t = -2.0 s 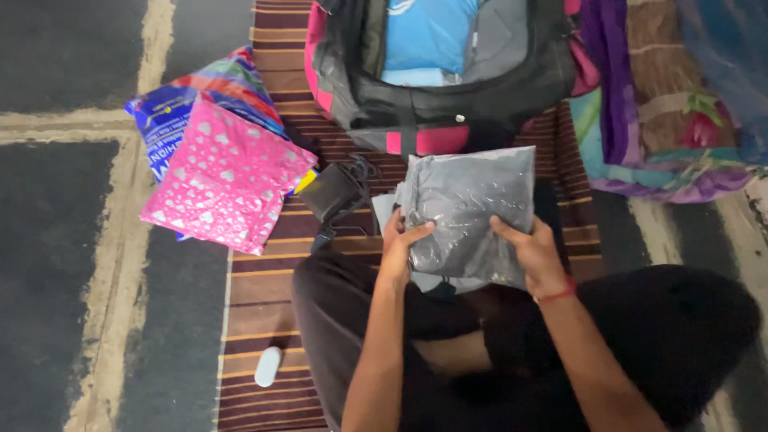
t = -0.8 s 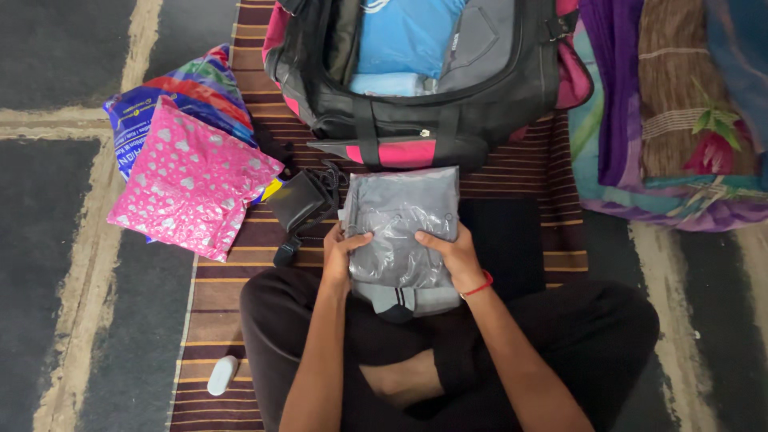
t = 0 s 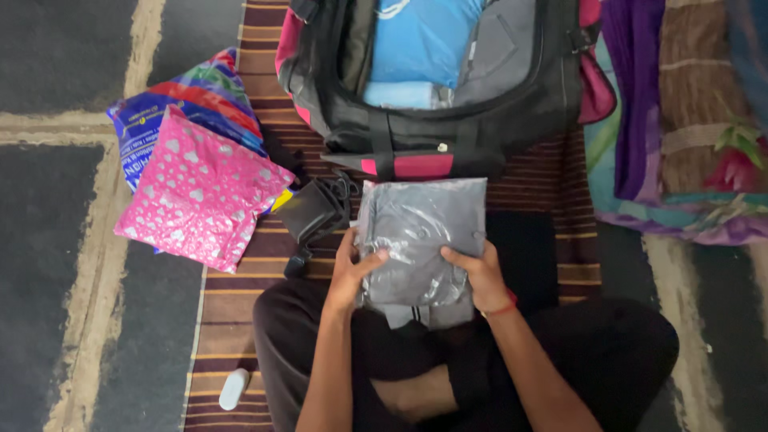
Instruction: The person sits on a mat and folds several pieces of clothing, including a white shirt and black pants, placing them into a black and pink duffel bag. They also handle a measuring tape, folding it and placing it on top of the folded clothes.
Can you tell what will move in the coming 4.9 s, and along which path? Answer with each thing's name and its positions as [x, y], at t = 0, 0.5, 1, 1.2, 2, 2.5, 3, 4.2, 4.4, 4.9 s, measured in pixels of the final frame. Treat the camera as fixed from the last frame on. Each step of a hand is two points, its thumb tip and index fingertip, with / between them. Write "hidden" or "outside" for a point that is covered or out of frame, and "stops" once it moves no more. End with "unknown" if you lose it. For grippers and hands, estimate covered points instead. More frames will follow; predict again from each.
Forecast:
grey shirt in clear plastic wrap: [421, 241] [442, 61] [409, 94] [412, 100] [411, 98] [410, 99] [409, 101] [413, 93] stops
left hand: [386, 253]/[376, 228] [402, 86]/[382, 65] [381, 104]/[370, 106] [384, 111]/[370, 107] [410, 106]/[393, 68] [410, 109]/[391, 69] [409, 110]/[390, 71] [449, 247]/[444, 226] [453, 259]/[444, 233] [454, 260]/[445, 234]
right hand: [445, 251]/[447, 234] [464, 75]/[477, 54] [425, 100]/[457, 82] [429, 111]/[457, 81] [412, 118]/[421, 80] [410, 121]/[419, 80] [409, 122]/[417, 82] [501, 215]/[504, 206] [516, 220]/[539, 203] [506, 232]/[535, 221]

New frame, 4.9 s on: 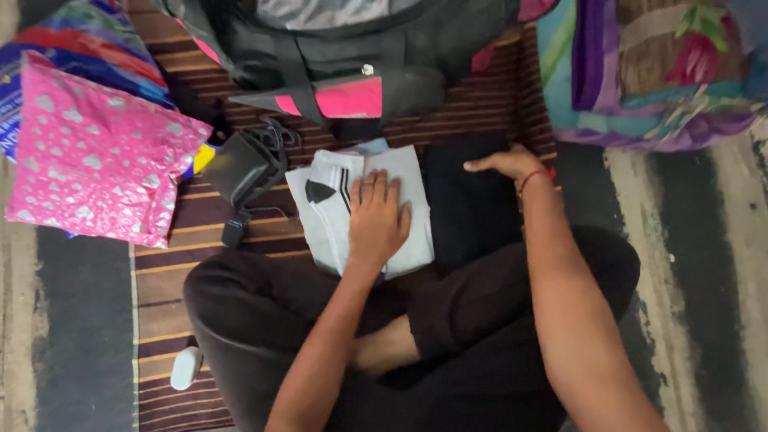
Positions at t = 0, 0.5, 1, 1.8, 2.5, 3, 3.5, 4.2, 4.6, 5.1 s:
white socks with black stripes: [335, 209] [335, 209] [346, 221] [371, 230] [362, 222] [374, 214] [383, 187] [382, 203] [384, 203] [376, 204]
left hand: [408, 205]/[395, 178] [368, 191]/[326, 163] [355, 198]/[312, 202] [387, 212]/[381, 197] [367, 203]/[353, 196] [379, 212]/[369, 207] [344, 189]/[341, 188] [346, 197]/[320, 179] [359, 182]/[331, 178] [368, 187]/[358, 176]
right hand: [468, 166]/[502, 149] [473, 156]/[512, 123] [400, 185]/[406, 168] [390, 190]/[383, 161] [383, 179]/[388, 172] [413, 150]/[415, 150] [435, 138]/[438, 141] [425, 208]/[429, 185] [415, 216]/[416, 187] [386, 188]/[392, 189]

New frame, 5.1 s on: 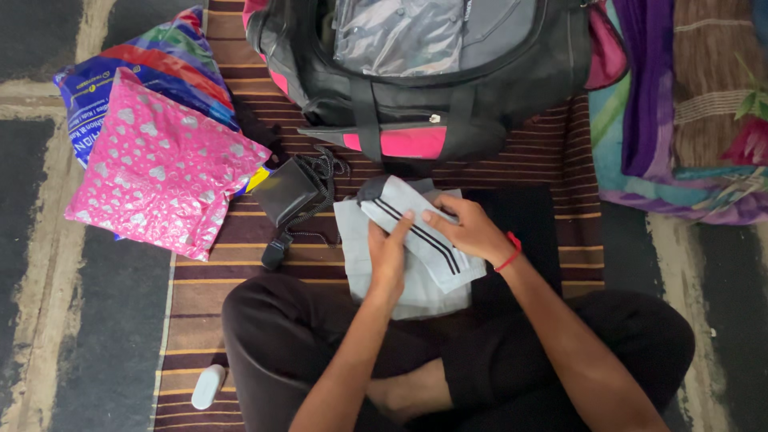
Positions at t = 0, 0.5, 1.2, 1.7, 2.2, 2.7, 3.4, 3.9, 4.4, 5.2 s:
white socks with black stripes: [421, 232] [416, 226] [414, 212] [418, 220] [418, 240] [427, 228] [432, 237] [432, 234] [430, 234] [417, 226]
left hand: [408, 214]/[396, 202] [420, 223]/[405, 207] [405, 222]/[408, 205] [418, 221]/[409, 198] [415, 221]/[400, 201] [413, 230]/[423, 210] [388, 204]/[423, 211] [444, 232]/[435, 211] [444, 235]/[437, 214] [423, 218]/[397, 205]
right hand: [424, 216]/[428, 217] [427, 218]/[424, 217] [438, 211]/[429, 188] [439, 215]/[429, 200] [432, 224]/[423, 222] [446, 217]/[436, 203] [458, 230]/[445, 230] [445, 216]/[436, 195] [443, 213]/[439, 191] [439, 217]/[432, 209]

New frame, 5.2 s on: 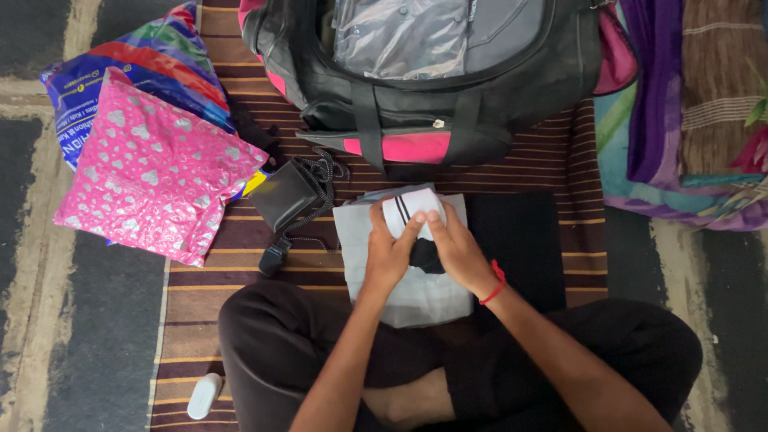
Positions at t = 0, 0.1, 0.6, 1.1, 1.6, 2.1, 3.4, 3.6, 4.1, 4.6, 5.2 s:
white socks with black stripes: [415, 222] [415, 222] [420, 210] [411, 202] [374, 197] [404, 186] [484, 16] outside outside outside hidden
left hand: [422, 214]/[395, 200] [417, 212]/[398, 203] [435, 233]/[425, 209] [424, 227]/[413, 206] [388, 219]/[387, 213] [409, 218]/[409, 205] [492, 16]/[476, 3] [492, 17]/outside [496, 22]/outside [488, 39]/[491, 2] [327, 183]/[326, 177]
right hand: [438, 214]/[430, 204] [434, 213]/[432, 198] [439, 207]/[446, 181] [432, 215]/[431, 191] [414, 246]/[402, 194] [434, 236]/[424, 194] unknown

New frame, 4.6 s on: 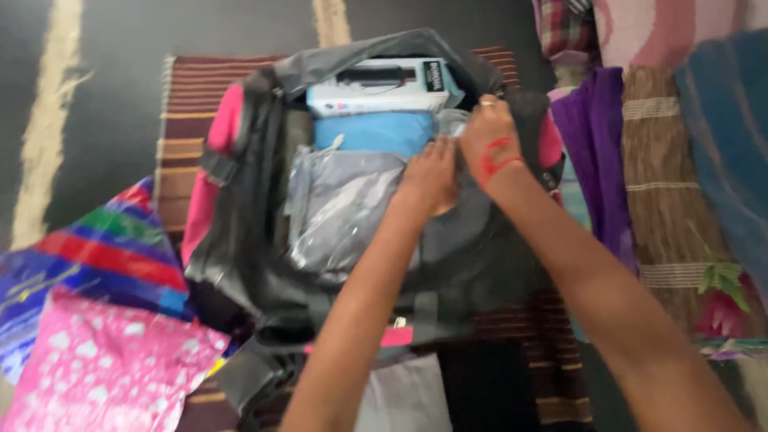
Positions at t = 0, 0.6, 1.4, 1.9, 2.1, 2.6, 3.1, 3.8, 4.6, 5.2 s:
folded light grey garment: [402, 398] [402, 398] [402, 398] [380, 423] outside outside outside outside outside outside
folded black pants: [486, 386] [486, 386] [486, 386] [486, 386] [486, 386] [486, 386] [486, 386] [484, 373] outside [382, 429]
left hand: [452, 176]/[453, 138] [273, 371]/[272, 362] [336, 372]/[306, 355] [363, 394]/[314, 378] [361, 409]/[330, 385] outside/[345, 394] [321, 427]/[318, 386] [394, 412]/[379, 385] outside/[368, 389] [368, 423]/[360, 374]
right hand: [470, 137]/[481, 130] [341, 390]/[333, 381] [396, 380]/[424, 337] [396, 374]/[436, 328] [395, 370]/[435, 327] [401, 357]/[432, 322] [418, 367]/[410, 341] [482, 344]/[525, 317] [554, 423]/[578, 362] [400, 384]/[396, 351]

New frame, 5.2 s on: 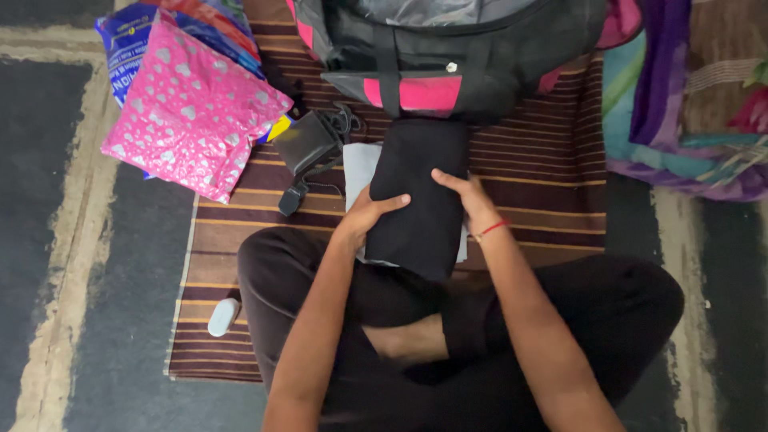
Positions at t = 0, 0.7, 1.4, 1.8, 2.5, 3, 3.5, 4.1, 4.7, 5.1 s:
folded black pants: [419, 198] [411, 162] [406, 187] [400, 190] [410, 187] [407, 162] [416, 192] [414, 208] [379, 204] [383, 206]
left hand: [407, 199]/[402, 181] [323, 162]/[359, 155] [369, 189]/[358, 165] [375, 192]/[353, 169] [380, 203]/[358, 170] [367, 207]/[348, 171] [408, 232]/[382, 221] [371, 206]/[380, 189] [375, 197]/[350, 178] [380, 197]/[354, 168]
right hand: [436, 174]/[434, 166] [416, 200]/[399, 156] [427, 189]/[436, 151] [409, 205]/[423, 160] [475, 158]/[492, 146] [492, 178]/[446, 158] [428, 189]/[455, 166] [427, 195]/[429, 164] [391, 214]/[407, 172] [394, 214]/[409, 172]

